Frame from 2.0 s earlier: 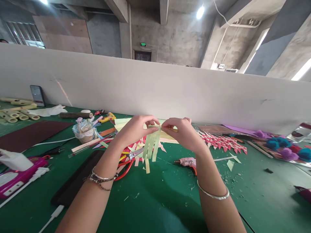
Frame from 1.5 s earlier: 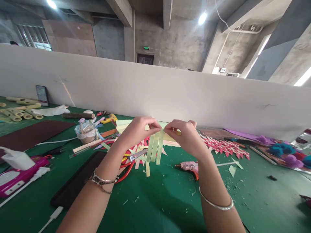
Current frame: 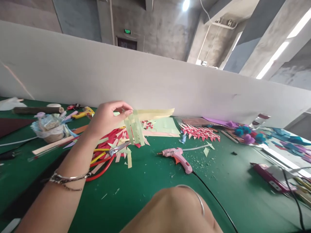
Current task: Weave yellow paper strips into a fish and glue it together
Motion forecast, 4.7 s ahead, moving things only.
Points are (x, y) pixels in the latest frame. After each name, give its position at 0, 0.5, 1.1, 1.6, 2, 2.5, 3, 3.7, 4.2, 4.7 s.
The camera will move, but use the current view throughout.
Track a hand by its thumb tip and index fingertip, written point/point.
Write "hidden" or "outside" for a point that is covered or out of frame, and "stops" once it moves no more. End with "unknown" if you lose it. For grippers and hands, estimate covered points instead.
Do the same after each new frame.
woven yellow paper strips: (138, 120) (136, 119) (135, 126) (106, 129) (103, 126) (99, 109) (97, 111) (85, 97) (101, 104) (106, 103)
scissors with red and yellow handles: (111, 152) (111, 152) (111, 152) (111, 152) (111, 152) (112, 159) (120, 155) (138, 125) (146, 114) (135, 121)
left hand: (132, 112)/(131, 115) (127, 110)/(127, 113) (122, 112)/(129, 111) (113, 117)/(119, 110) (101, 113)/(103, 117) (89, 109)/(90, 104) (88, 106)/(89, 107) (71, 94)/(72, 89) (90, 99)/(87, 89) (99, 102)/(100, 98)

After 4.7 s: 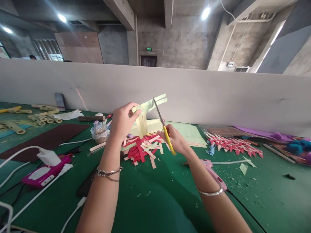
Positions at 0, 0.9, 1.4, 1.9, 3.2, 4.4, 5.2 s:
woven yellow paper strips: (143, 111) (143, 109) (146, 111) (147, 111) (147, 114) (143, 113) (148, 103)
scissors with red and yellow handles: (164, 127) (160, 129) (160, 129) (160, 130) (162, 132) (161, 135) (164, 130)
left hand: (140, 111)/(139, 108) (139, 108)/(138, 109) (144, 111)/(142, 112) (144, 111)/(141, 114) (144, 111)/(143, 111) (140, 113)/(139, 112) (146, 111)/(142, 112)
right hand: (159, 133)/(167, 134) (157, 134)/(165, 133) (157, 134)/(167, 136) (157, 135)/(167, 138) (160, 136)/(166, 144) (158, 139)/(168, 145) (158, 136)/(168, 134)

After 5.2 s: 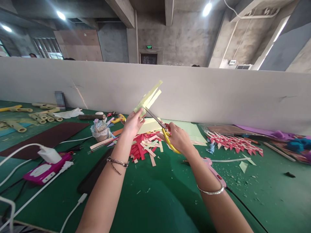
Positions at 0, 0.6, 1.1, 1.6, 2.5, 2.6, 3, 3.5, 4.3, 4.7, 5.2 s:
right hand: (157, 134)/(167, 132) (159, 134)/(168, 131) (159, 134)/(168, 131) (161, 132)/(170, 132) (161, 131)/(172, 134) (161, 131)/(172, 134) (162, 131)/(174, 134) (162, 131)/(175, 135) (161, 132)/(171, 131) (162, 131)/(172, 133) (163, 131)/(175, 132)

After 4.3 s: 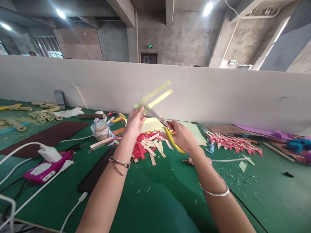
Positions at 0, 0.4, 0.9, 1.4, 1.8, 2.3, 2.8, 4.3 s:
right hand: (161, 132)/(171, 131) (162, 131)/(172, 132) (164, 131)/(176, 132) (166, 129)/(175, 128) (166, 130)/(176, 130) stops

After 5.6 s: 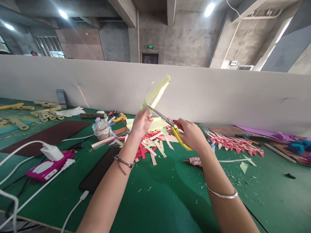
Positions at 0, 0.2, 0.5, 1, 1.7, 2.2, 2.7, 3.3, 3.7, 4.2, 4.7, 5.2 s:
woven yellow paper strips: (152, 98) (152, 98) (153, 99) (148, 104) (142, 122) (151, 122) (158, 133) (161, 125) (176, 112) (175, 115) (179, 113) (177, 113)
scissors with red and yellow handles: (172, 126) (172, 126) (172, 126) (177, 123) (183, 119) (189, 115) (184, 116) (182, 119) (207, 110) (198, 110) (204, 109) (201, 109)
yellow paper strip offcut: hidden hidden hidden hidden hidden hidden hidden hidden (180, 124) (174, 126) (178, 125) (167, 151)
left hand: (150, 106)/(146, 109) (150, 106)/(147, 109) (150, 107)/(147, 111) (145, 106)/(143, 110) (139, 126)/(136, 127) (149, 117)/(142, 124) (163, 128)/(148, 132) (160, 113)/(159, 110) (143, 107)/(145, 116) (178, 128)/(176, 131) (152, 125)/(149, 122) (155, 142)/(155, 129)
right hand: (168, 129)/(177, 130) (168, 130)/(178, 132) (168, 130)/(178, 132) (173, 128)/(185, 130) (183, 126)/(192, 128) (183, 117)/(188, 127) (168, 128)/(173, 129) (170, 128)/(176, 129) (188, 115)/(194, 118) (183, 119)/(191, 120) (187, 117)/(195, 118) (184, 118)/(192, 119)

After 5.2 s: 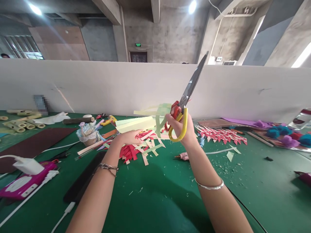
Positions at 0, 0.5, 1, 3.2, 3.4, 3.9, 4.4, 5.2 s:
woven yellow paper strips: (161, 112) (166, 110) (174, 106) (150, 115) (155, 117) (160, 120) stops
scissors with red and yellow handles: (182, 106) (190, 104) (200, 102) (184, 153) (185, 161) stops
left hand: (145, 142)/(144, 129) (163, 142)/(166, 147) (124, 131)/(122, 135) (147, 119)/(146, 120) (154, 121)/(151, 126) (159, 123)/(155, 124) (158, 124)/(157, 120) (158, 126)/(157, 121)
right hand: (167, 116)/(175, 117) (173, 112)/(181, 114) (181, 109)/(188, 110) (182, 167)/(186, 163) (181, 174)/(186, 170) (180, 172)/(190, 172) (181, 171)/(190, 172) (180, 169)/(191, 173)

